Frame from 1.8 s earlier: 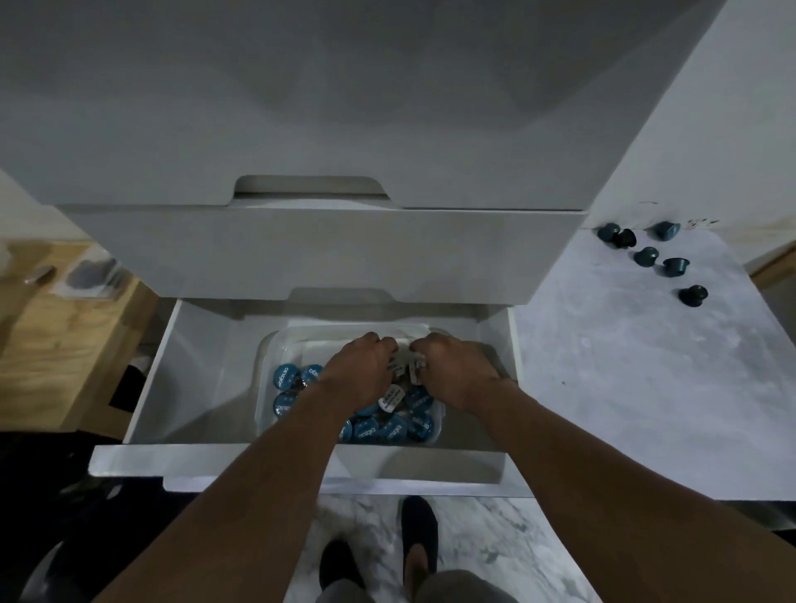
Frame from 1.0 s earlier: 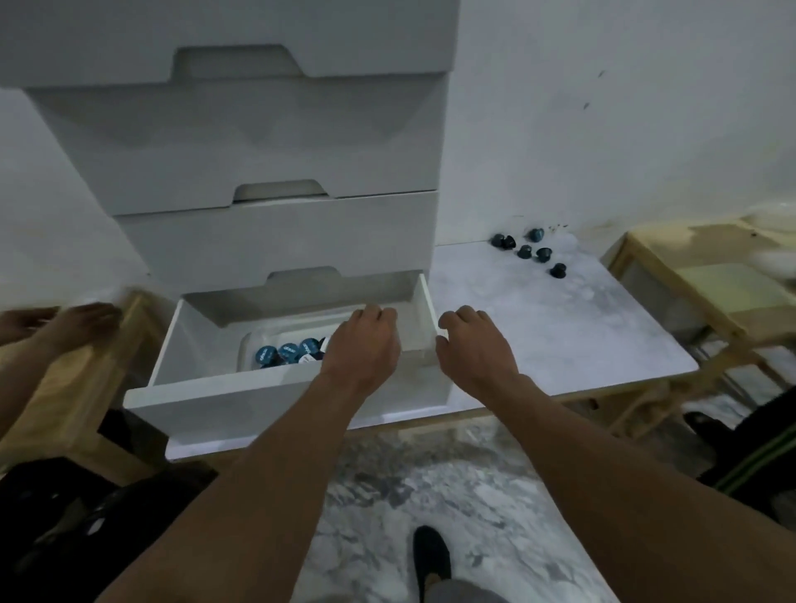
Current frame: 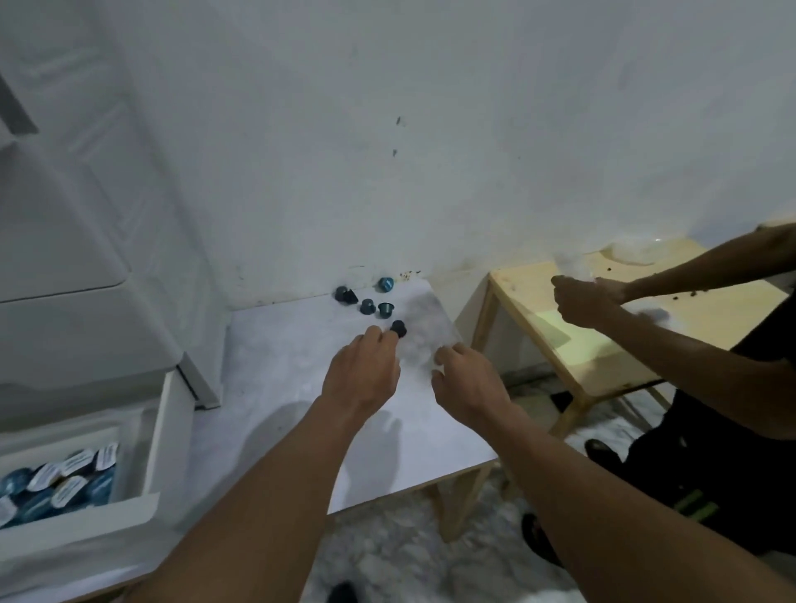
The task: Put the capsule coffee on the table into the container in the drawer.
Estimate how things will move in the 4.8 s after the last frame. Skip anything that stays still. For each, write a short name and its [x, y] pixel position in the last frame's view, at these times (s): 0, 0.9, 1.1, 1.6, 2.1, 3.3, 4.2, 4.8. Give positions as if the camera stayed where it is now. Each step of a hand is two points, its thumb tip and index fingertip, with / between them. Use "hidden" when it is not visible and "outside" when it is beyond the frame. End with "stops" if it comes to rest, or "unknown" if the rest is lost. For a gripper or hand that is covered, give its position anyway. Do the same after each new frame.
black coffee capsule with blue lid: [398, 328] [395, 328] [398, 336] [406, 332] [403, 331] [262, 380] outside [33, 456]
teal coffee capsule: [386, 310] [386, 310] [386, 310] [389, 315] [385, 321] [212, 420] outside outside
left hand: [393, 351]/[392, 335] [368, 295]/[369, 290] [380, 295]/[380, 287] [387, 313]/[384, 311] [385, 322]/[385, 310] [222, 426]/[196, 406] outside outside
right hand: [437, 366]/[437, 362] [389, 309]/[390, 303] [391, 319]/[389, 317] [399, 316]/[398, 314] [398, 318]/[400, 315] [270, 395]/[258, 370] outside [2, 472]/[2, 437]

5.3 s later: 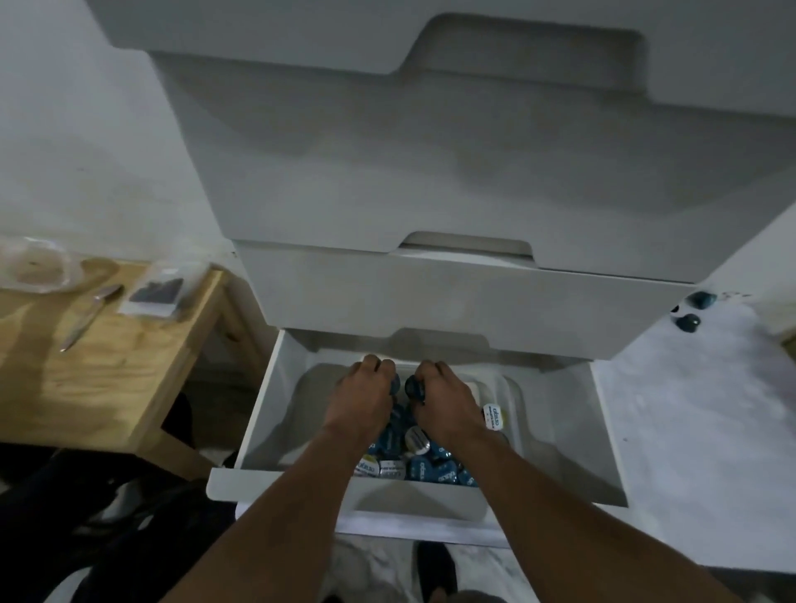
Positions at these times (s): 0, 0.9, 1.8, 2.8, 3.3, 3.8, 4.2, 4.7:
left hand: [384, 388]/[389, 368] [387, 383]/[386, 374] [374, 387]/[379, 371] [609, 401]/[598, 389] outside [758, 331]/[747, 322] [694, 293]/[696, 286] [680, 305]/[674, 301]
right hand: [420, 396]/[418, 379] [410, 391]/[411, 381] [408, 390]/[404, 377] [669, 413]/[680, 432] outside outside [739, 322]/[732, 319] [693, 312]/[690, 309]

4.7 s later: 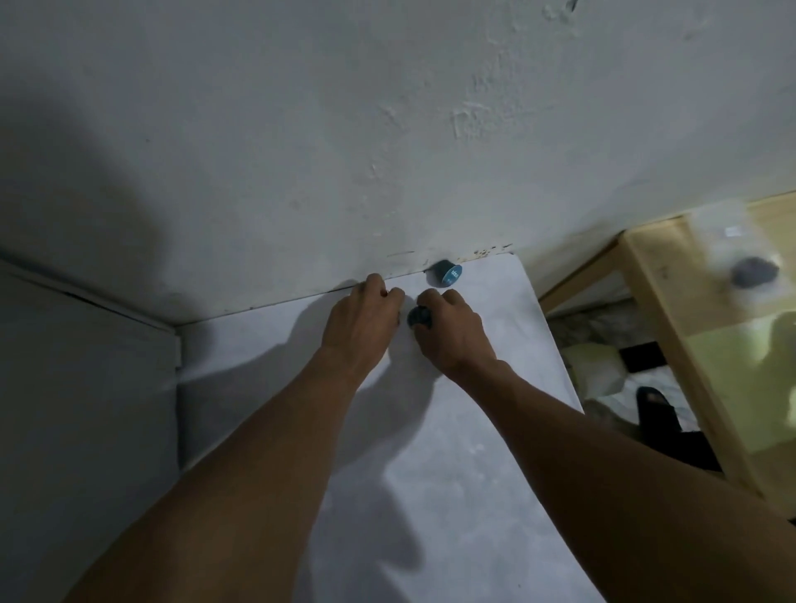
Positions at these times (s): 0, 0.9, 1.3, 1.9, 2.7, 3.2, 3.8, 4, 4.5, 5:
teal coffee capsule: [420, 317] [426, 387] [421, 572] outside outside outside outside outside outside outside
black coffee capsule with blue lid: [379, 328] [358, 380] outside outside outside outside outside outside outside outside
left hand: [393, 309]/[392, 299] [376, 395]/[341, 343] outside outside outside outside outside outside outside outside
right hand: [412, 314]/[417, 302] [419, 402]/[424, 377] [426, 595]/[414, 549] outside outside outside outside outside outside outside

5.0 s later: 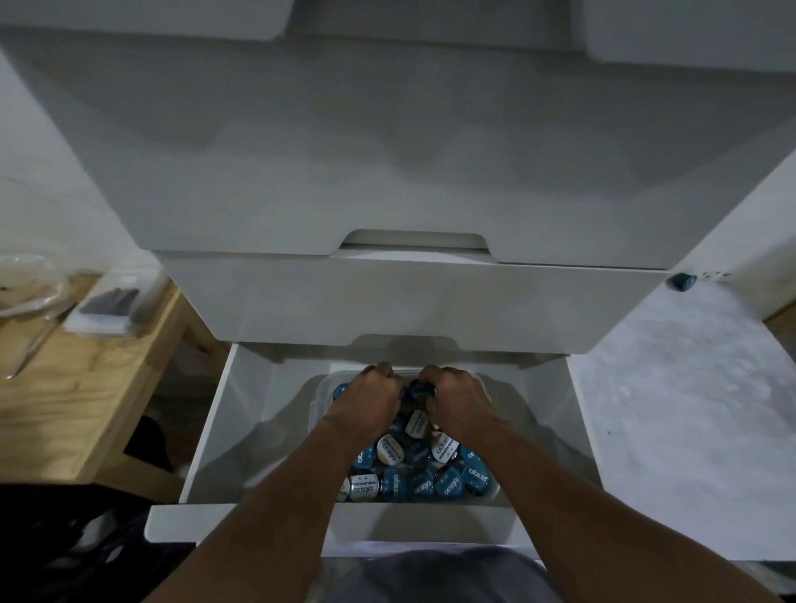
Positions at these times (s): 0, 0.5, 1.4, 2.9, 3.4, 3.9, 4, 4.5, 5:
dark green coffee capsule with white lid: [630, 282] [630, 282] [630, 282] [630, 282] [630, 282] [632, 282] [628, 284] [643, 290] [718, 313]
teal coffee capsule: [682, 282] [682, 282] [682, 282] [682, 282] [682, 282] [682, 282] [680, 283] [692, 290] [776, 316]
left hand: [396, 394]/[402, 382] [388, 397]/[404, 382] [406, 388]/[389, 371] outside [703, 299]/[700, 288] [651, 281]/[632, 274] [647, 281]/[627, 276] [660, 281]/[648, 270] [755, 315]/[738, 291]
right hand: [432, 398]/[422, 380] [429, 393]/[418, 384] [448, 390]/[441, 377] outside [779, 290]/[768, 275] [691, 285]/[692, 279] [688, 284]/[691, 280] [698, 287]/[703, 283] [790, 321]/outside

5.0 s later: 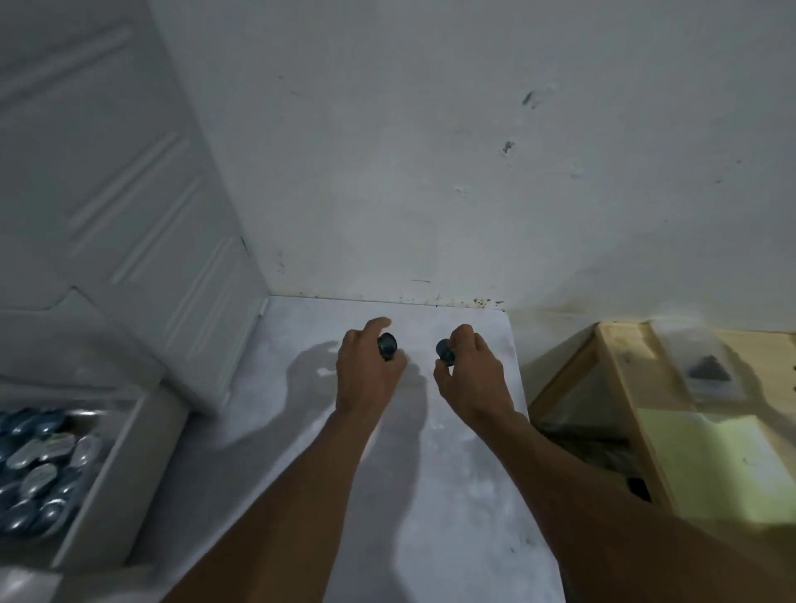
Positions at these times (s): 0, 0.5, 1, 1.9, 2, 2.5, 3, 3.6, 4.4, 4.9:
dark green coffee capsule with white lid: [387, 346] [224, 434] outside outside [2, 419] [51, 411] [74, 415] [73, 419] hidden hidden
teal coffee capsule: [445, 352] [314, 397] outside [45, 429] [56, 422] [76, 417] [88, 417] [93, 420] [101, 422] [90, 422]
left hand: [398, 350]/[390, 323] [239, 435]/[206, 442] outside outside outside [16, 420]/[47, 387] [34, 430]/[65, 400] [38, 424]/[65, 409] [45, 421]/[68, 407] [32, 428]/[59, 406]
right hand: [441, 358]/[450, 349] [305, 417]/[308, 393] outside [10, 445]/[35, 406] [24, 436]/[47, 402] [47, 430]/[74, 393] [72, 427]/[85, 398] [80, 426]/[97, 409] [89, 431]/[110, 406] [74, 433]/[104, 401]

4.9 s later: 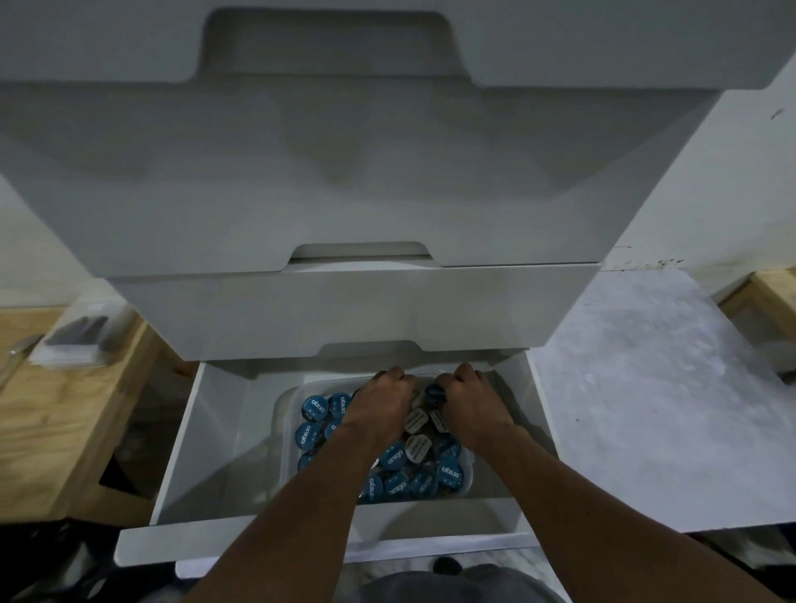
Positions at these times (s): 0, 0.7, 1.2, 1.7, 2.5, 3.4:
white plastic drawer: [354, 460] [354, 460] [354, 460] [354, 460] [369, 459] [367, 389]
left hand: [410, 401]/[416, 381] [366, 407]/[366, 393] [339, 494]/[342, 456] outside outside/[303, 564] [341, 471]/[305, 409]
right hand: [440, 403]/[440, 374] [430, 422]/[439, 398] [425, 518]/[438, 482] outside/[467, 596] outside/[446, 547] [391, 451]/[426, 401]

